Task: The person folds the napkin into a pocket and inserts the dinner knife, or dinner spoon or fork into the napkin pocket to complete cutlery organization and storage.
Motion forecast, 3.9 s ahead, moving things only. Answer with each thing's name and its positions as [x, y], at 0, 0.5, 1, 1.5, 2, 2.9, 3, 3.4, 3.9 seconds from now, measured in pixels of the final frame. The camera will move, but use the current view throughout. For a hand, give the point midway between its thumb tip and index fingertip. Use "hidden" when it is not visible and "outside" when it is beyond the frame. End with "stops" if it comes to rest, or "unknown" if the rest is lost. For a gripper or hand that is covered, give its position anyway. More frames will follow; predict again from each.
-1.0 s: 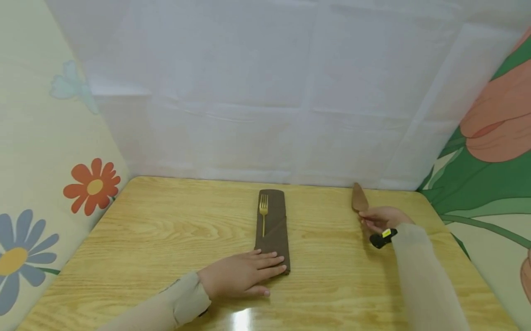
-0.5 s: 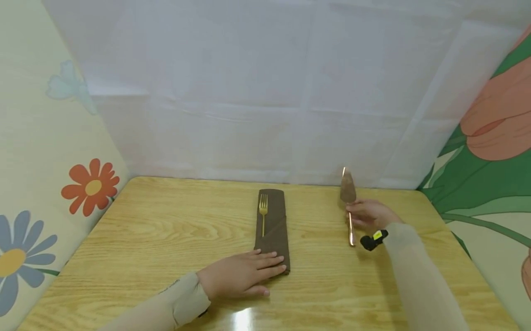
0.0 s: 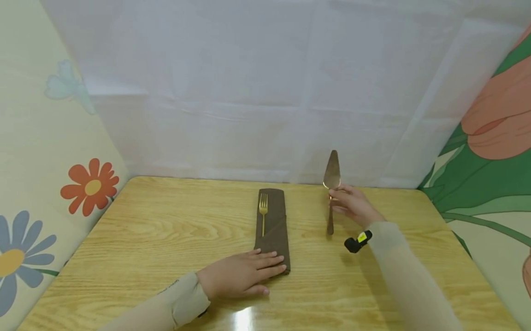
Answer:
copper cake server knife: [332, 183] [309, 176] [294, 171] [284, 177] [282, 188] [278, 203] [279, 205] [279, 213] [279, 217]
right hand: [312, 192] [291, 183] [277, 177] [265, 182] [263, 190] [261, 197] [263, 199] [263, 208] [266, 212]

